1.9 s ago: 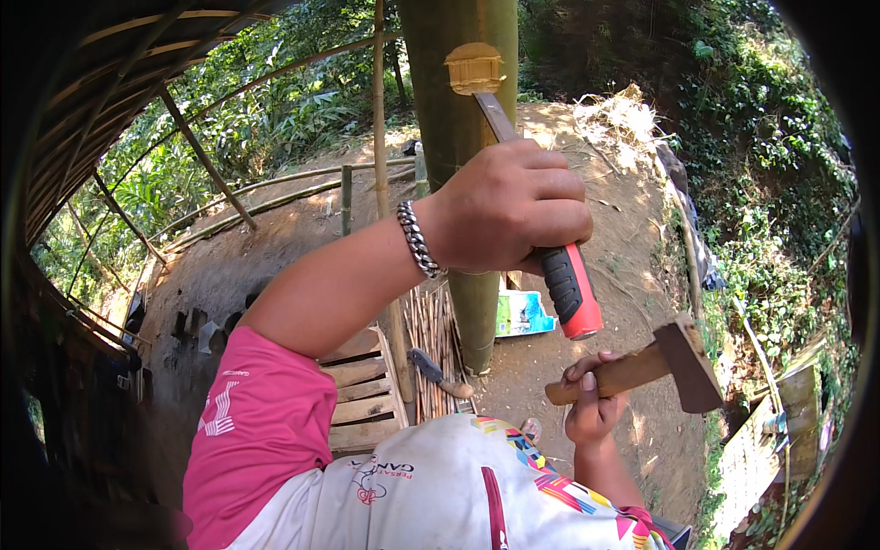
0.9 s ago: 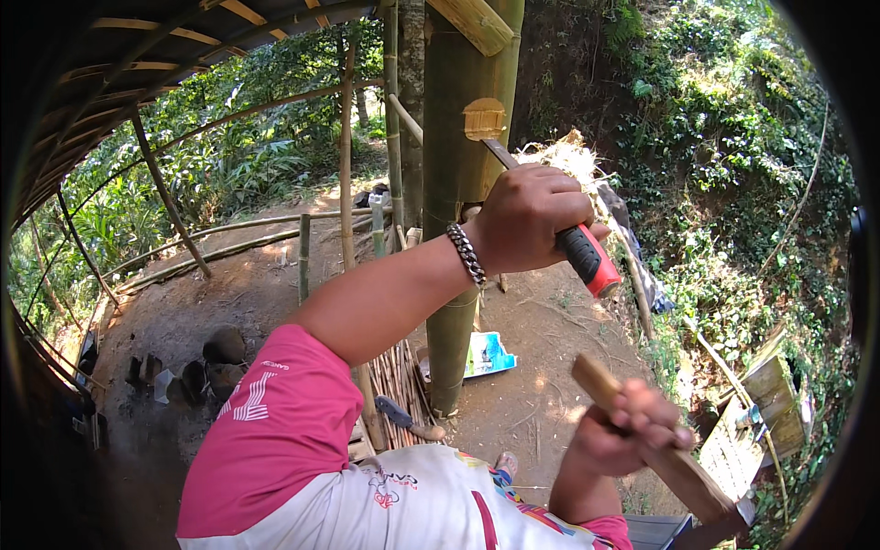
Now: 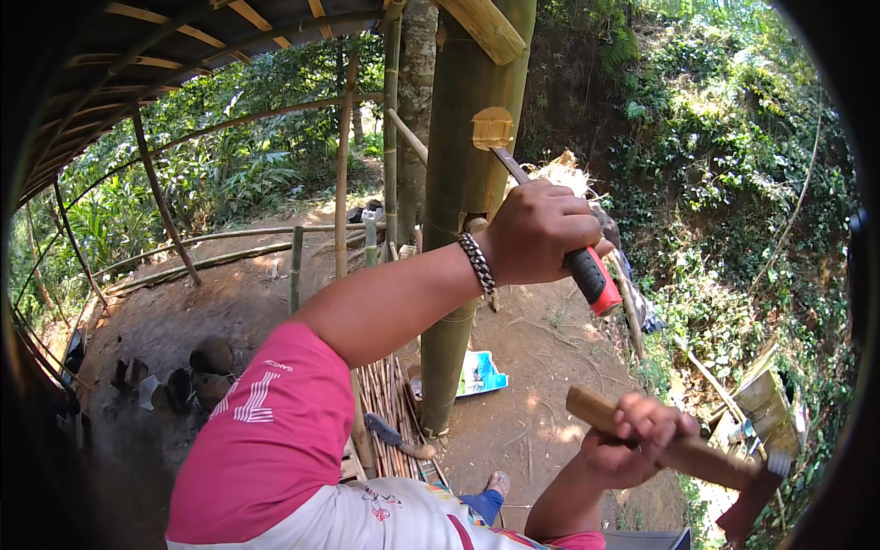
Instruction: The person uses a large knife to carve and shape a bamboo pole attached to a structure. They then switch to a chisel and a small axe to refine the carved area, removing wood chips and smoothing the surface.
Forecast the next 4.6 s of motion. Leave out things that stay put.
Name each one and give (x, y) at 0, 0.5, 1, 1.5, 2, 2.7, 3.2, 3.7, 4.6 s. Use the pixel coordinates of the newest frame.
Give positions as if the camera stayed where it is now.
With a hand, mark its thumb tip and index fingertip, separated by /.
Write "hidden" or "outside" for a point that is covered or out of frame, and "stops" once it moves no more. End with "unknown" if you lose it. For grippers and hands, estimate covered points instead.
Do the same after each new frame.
small axe with wooden handle: (683, 452) (602, 386) (579, 375) (612, 429) (620, 414) (590, 350) (587, 333) (578, 384) (584, 386)
chisel with red and black handle: (553, 224) (552, 229) (553, 234) (551, 234) (554, 231) (555, 230) (555, 227) (551, 234) (582, 211)
left hand: (605, 250)/(576, 241) (599, 252)/(571, 247) (596, 258)/(573, 256) (594, 256)/(572, 253) (594, 254)/(576, 252) (602, 242)/(582, 246) (600, 235)/(582, 238) (576, 276)/(583, 265) (613, 244)/(612, 227)
right hand: (640, 419)/(652, 416) (554, 387)/(567, 378) (533, 379)/(544, 374) (573, 378)/(585, 375) (587, 384)/(603, 383) (552, 354)/(562, 346) (557, 351)/(570, 341) (542, 395)/(545, 389) (553, 405)/(556, 397)

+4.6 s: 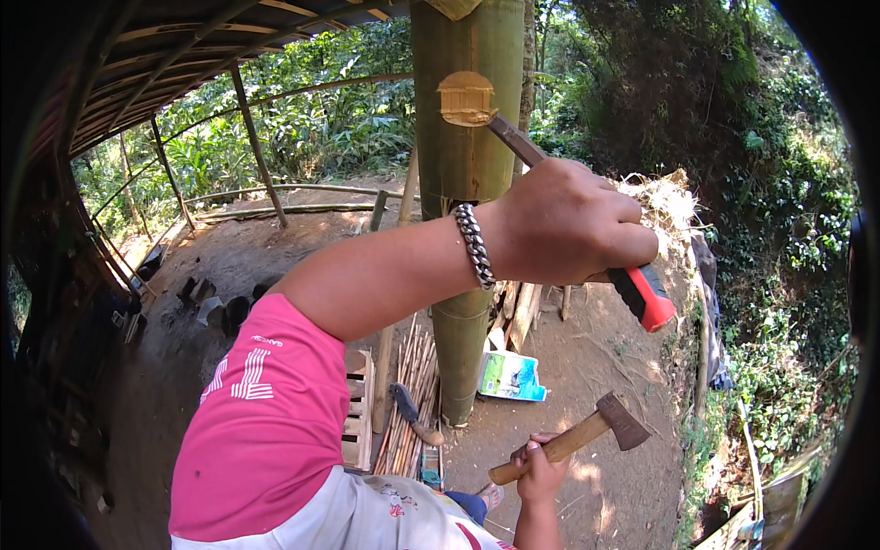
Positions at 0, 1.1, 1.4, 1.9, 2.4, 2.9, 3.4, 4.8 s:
small axe with wooden handle: (575, 439) (657, 405) (639, 365) (637, 368) (670, 429) (622, 395) (564, 438) (577, 452)
chisel with red and black handle: (583, 217) (591, 203) (586, 202) (585, 199) (587, 194) (586, 192) (545, 209) (620, 107)
left hand: (624, 274)/(625, 248) (642, 243)/(634, 225) (635, 239)/(628, 225) (630, 227)/(625, 216) (629, 225)/(621, 214) (623, 232)/(621, 212) (587, 274)/(574, 249) (711, 167)/(714, 106)
right hand: (531, 445)/(539, 438) (608, 386)/(614, 373) (587, 370)/(599, 355) (691, 417)/(701, 408) (669, 411)/(679, 404) (569, 396)/(576, 387) (534, 452)/(537, 445) (546, 461)/(549, 453)

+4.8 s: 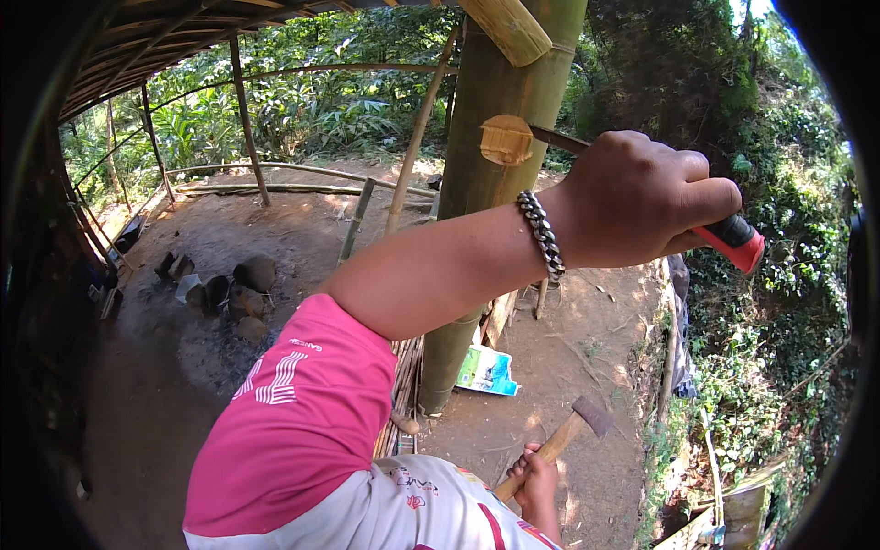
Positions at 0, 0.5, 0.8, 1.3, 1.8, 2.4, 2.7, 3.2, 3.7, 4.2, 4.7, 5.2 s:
small axe with wooden handle: (554, 447) (557, 446) (586, 433) (757, 346) (783, 457) hidden hidden (756, 335) (808, 459) (823, 373) (802, 389) hidden
chisel with red and black handle: (646, 186) (645, 183) (648, 179) (642, 180) (646, 170) (649, 166) (648, 166) (635, 151) (648, 154) stops
left hand: (706, 247)/(722, 207) (708, 241)/(720, 201) (705, 226)/(718, 190) (693, 211)/(708, 183) (708, 205)/(718, 175) (700, 190)/(709, 162) (694, 189)/(700, 164) (686, 177)/(693, 151) (709, 173)/(714, 137) (699, 167)/(704, 127) (697, 179)/(700, 144) (700, 178)/(706, 148)
right hand: (527, 454)/(529, 447) (529, 453)/(531, 447) (558, 436)/(563, 428) (725, 383)/(730, 356) (783, 443)/(775, 429) (812, 447)/(820, 441) (796, 433)/(810, 423) (749, 375)/(767, 356) (802, 424)/(824, 400) (783, 380)/(788, 363) (783, 383)/(780, 376) (802, 398)/(812, 383)

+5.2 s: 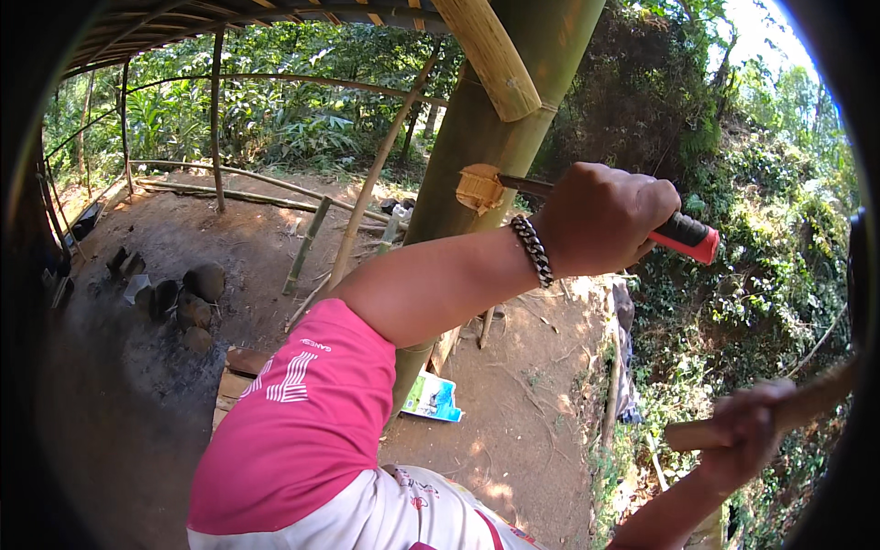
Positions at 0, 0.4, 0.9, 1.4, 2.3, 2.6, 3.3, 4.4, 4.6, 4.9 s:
small axe with wooden handle: (777, 412) (798, 421) (677, 345) (589, 446) (524, 459) (522, 468) (517, 472) (615, 452) (650, 437) (714, 401)
chisel with red and black handle: (608, 209) (603, 210) (590, 211) (590, 199) (584, 271) (577, 258) (573, 250) (581, 209) stops
left hand: (650, 231)/(660, 209) (643, 223)/(648, 204) (632, 229)/(634, 212) (640, 232)/(634, 223) (622, 323)/(647, 310) (617, 308)/(642, 293) (618, 303)/(644, 285) (640, 248)/(661, 212) (638, 249)/(660, 213) (629, 254)/(648, 219)
right hand: (740, 409)/(749, 397) (788, 400)/(793, 388) (638, 378)/(641, 371) (570, 454)/(571, 447) (502, 467)/(502, 463) (496, 481)/(497, 477) (489, 484)/(491, 480) (568, 466)/(596, 438) (604, 469)/(639, 432) (661, 456)/(718, 412)

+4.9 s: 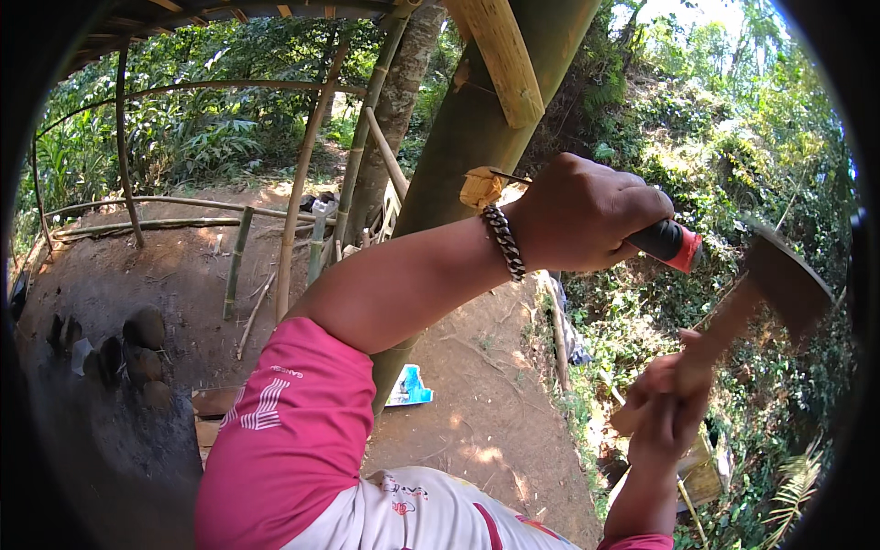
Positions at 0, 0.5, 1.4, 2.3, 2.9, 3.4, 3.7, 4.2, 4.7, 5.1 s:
small axe with wooden handle: (715, 337) (780, 442) (729, 352) (768, 428) (745, 381) (632, 410) (595, 437) (563, 434) (560, 448) (556, 451)
chisel with red and black handle: (597, 208) (600, 206) (593, 205) (590, 191) (592, 187) (625, 232) (562, 335) (589, 250) (586, 232) (584, 232)
left hand: (639, 240)/(662, 219) (640, 238)/(661, 214) (636, 232)/(650, 208) (633, 210)/(647, 189) (634, 203)/(642, 184) (653, 246)/(652, 239) (595, 367)/(605, 356) (632, 290)/(649, 275) (630, 268)/(644, 253) (630, 270)/(647, 252)
right hand: (691, 382)/(718, 343) (746, 430)/(751, 393) (702, 406)/(709, 365) (755, 405)/(763, 373) (704, 382)/(716, 365) (609, 422)/(613, 411) (577, 447)/(580, 442) (547, 444)/(549, 440) (542, 459)/(547, 454) (538, 461)/(542, 456)

